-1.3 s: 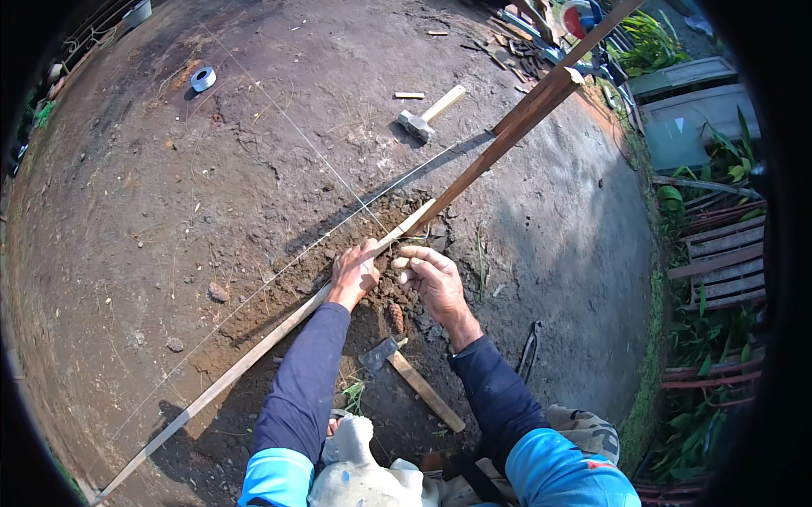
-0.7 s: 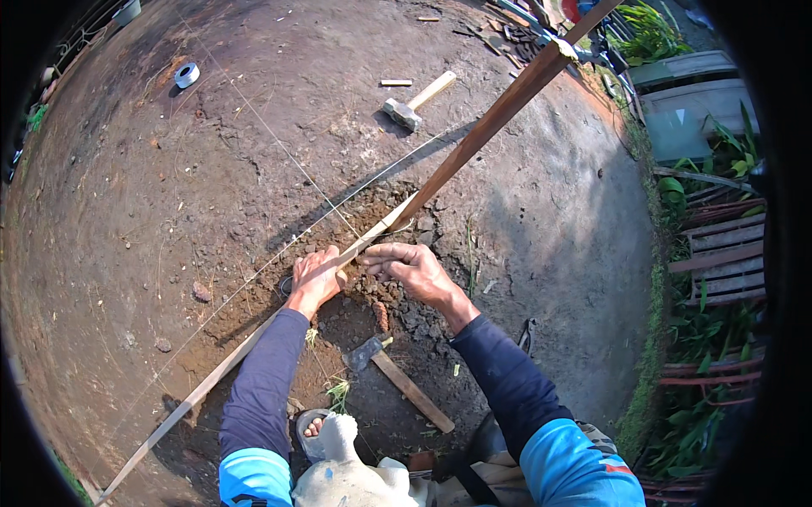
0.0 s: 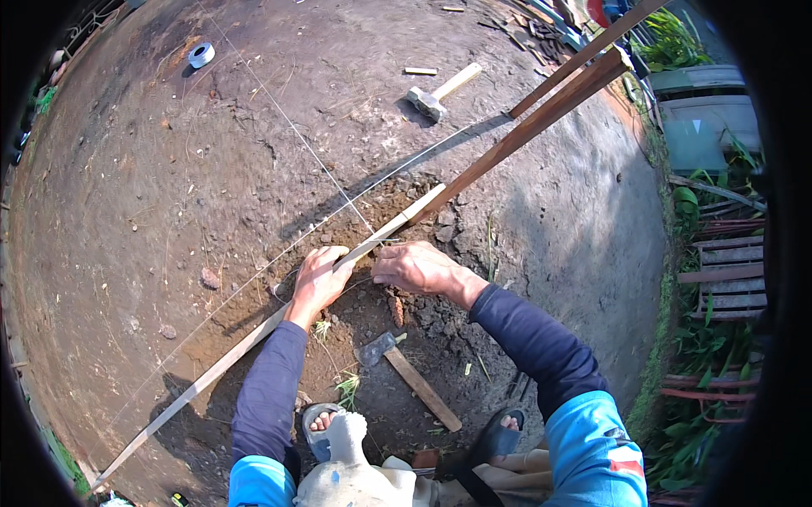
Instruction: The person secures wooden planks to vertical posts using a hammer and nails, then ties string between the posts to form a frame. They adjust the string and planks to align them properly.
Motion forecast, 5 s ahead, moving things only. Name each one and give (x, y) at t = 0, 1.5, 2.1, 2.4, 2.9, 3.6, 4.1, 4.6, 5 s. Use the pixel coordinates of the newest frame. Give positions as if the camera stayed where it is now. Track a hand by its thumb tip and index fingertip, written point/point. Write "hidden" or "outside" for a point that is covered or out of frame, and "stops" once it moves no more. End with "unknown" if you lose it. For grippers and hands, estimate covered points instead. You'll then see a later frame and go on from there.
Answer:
thin white string: (334, 181) (354, 188) (335, 178) (333, 178) (321, 174) (334, 183) (315, 171) (313, 176) (312, 159)
left hand: (351, 267)/(346, 250) (347, 253)/(352, 244) (353, 254)/(356, 244) (344, 234)/(341, 233) (334, 243)/(335, 239) (321, 230)/(318, 234) (334, 213)/(330, 207) (329, 229)/(334, 226) (341, 256)/(344, 239)
right hand: (381, 278)/(381, 270) (386, 267)/(396, 270) (370, 264)/(380, 268) (371, 265)/(373, 259) (345, 202)/(345, 195) (378, 237)/(377, 237) (369, 245)/(373, 247) (359, 236)/(363, 235) (351, 213)/(346, 214)

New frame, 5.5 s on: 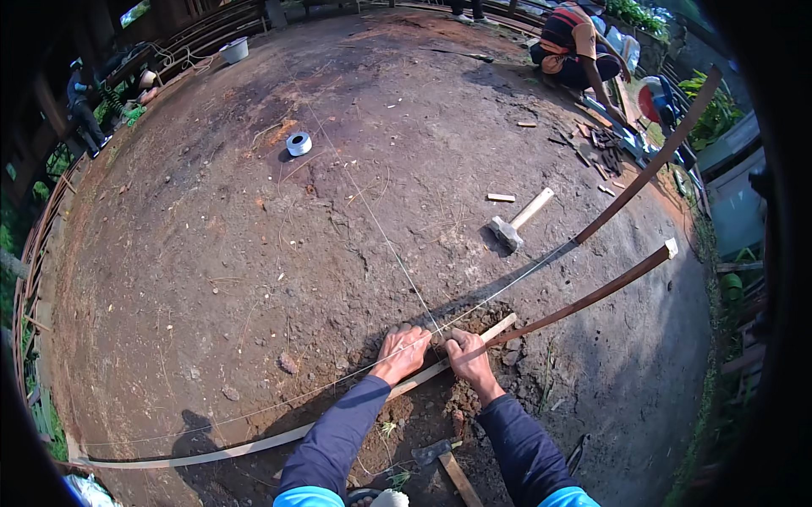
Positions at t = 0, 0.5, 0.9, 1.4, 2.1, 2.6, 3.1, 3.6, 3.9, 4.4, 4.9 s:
thin white string: (411, 283) (408, 284) (408, 286) (407, 287) (408, 285) (417, 305) (420, 305) (416, 295) (414, 289) (413, 289) (421, 306)
left hand: (424, 344)/(418, 343) (432, 347)/(426, 349) (441, 367)/(436, 368) (441, 380)/(442, 381) (411, 330)/(408, 332) (459, 397)/(455, 386) (426, 391)/(425, 378) (449, 369)/(442, 356) (450, 362)/(443, 353) (448, 363)/(440, 351) (420, 365)/(415, 359)
right hand: (449, 342)/(447, 343) (440, 339)/(440, 337) (438, 341)/(437, 332) (436, 334)/(435, 331) (441, 344)/(442, 341) (451, 374)/(449, 377) (452, 375)/(452, 372) (454, 385)/(456, 371) (460, 390)/(451, 383) (446, 396)/(447, 389) (436, 390)/(440, 387)

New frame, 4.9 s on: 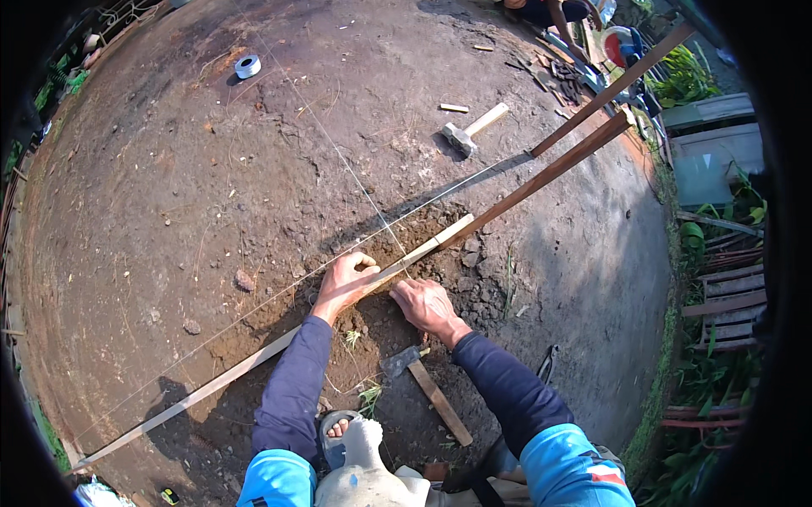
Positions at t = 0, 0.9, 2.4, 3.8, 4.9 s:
thin white string: (376, 209) (374, 206) (369, 204) (364, 202) (341, 163)
left hand: (378, 270)/(373, 265) (400, 294)/(397, 297) (371, 269)/(373, 269) (412, 286)/(403, 288) outside
right hand: (397, 296)/(401, 293) (406, 297)/(413, 295) (411, 291)/(420, 289) (410, 296)/(409, 289) unknown

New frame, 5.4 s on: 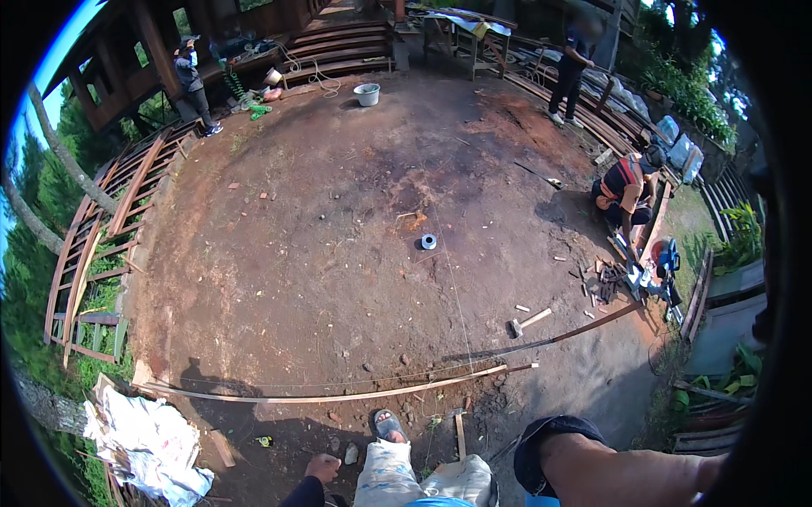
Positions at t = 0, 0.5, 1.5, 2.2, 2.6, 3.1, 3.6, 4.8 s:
hatchet-style hammer with brown wooden handle: (459, 431) (459, 431) (459, 431) (459, 431) (459, 431) (459, 431) (459, 431) (437, 426)
left hand: (339, 462)/(338, 465) (309, 434)/(308, 436) (254, 296)/(255, 299) (308, 217)/(306, 219) (327, 264)/(326, 265) (348, 249)/(345, 249) (367, 258)/(363, 257) (501, 329)/(516, 328)

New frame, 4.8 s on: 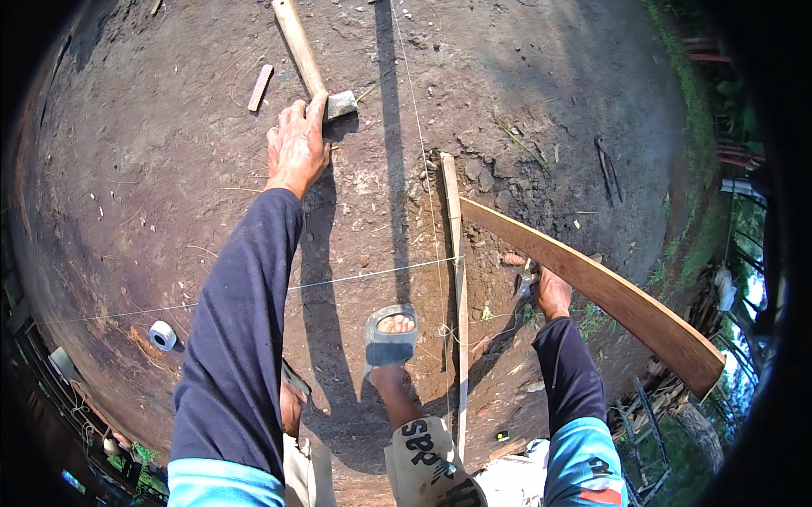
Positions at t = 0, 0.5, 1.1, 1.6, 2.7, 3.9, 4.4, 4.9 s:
short sledgehammer with pale wooden handle: (312, 79) (245, 147) outside outside hidden hidden hidden (76, 440)
hatchet-style hammer with brown wooden handle: (527, 294) (533, 388) (509, 449) (431, 430) (89, 413) (70, 416) (82, 406) (59, 393)
left hand: (320, 140)/(319, 97) (252, 202)/(256, 186) outside/(223, 502) outside outside (153, 484)/(157, 483) (129, 471)/(133, 472) (77, 437)/(78, 436)
right hand: (544, 283)/(544, 265) (543, 357)/(551, 357) (501, 454)/(505, 448) (433, 443)/(452, 427) (103, 422)/(104, 412) (77, 423)/(78, 417) (91, 416)/(91, 407) (78, 405)/(81, 401)

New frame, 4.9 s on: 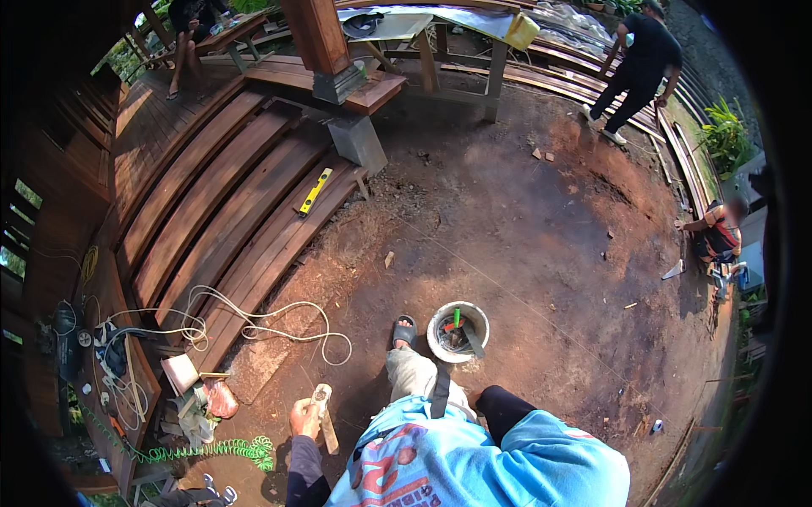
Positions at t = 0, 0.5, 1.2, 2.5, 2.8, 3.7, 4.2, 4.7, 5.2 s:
short sledgehammer with pale wooden handle: (324, 412) (329, 242) (360, 202) (381, 262) (388, 240) (388, 240) (388, 240) hidden hidden
hatchet-style hammer with brown wooden handle: (465, 359) (416, 284) (406, 302) (414, 281) stops
thin white string: (505, 290) (505, 290) (505, 290) (505, 290) (505, 290) (392, 270) (399, 263) (402, 260) (397, 257)
left hand: (315, 405)/(312, 402) (323, 261)/(320, 251) (359, 235)/(363, 234) (381, 296)/(383, 294) (373, 258)/(376, 259) (358, 204)/(358, 206) (360, 203)/(360, 204) (354, 197)/(356, 196) (352, 200)/(354, 200)
right hand: (459, 403)/(467, 403) (408, 296)/(416, 309) (392, 305)/(398, 315) (439, 232)/(443, 232) (405, 218)/(409, 217) (366, 210)/(368, 210) (366, 203)/(367, 203) (363, 191)/(363, 191) (367, 192)/(367, 191)

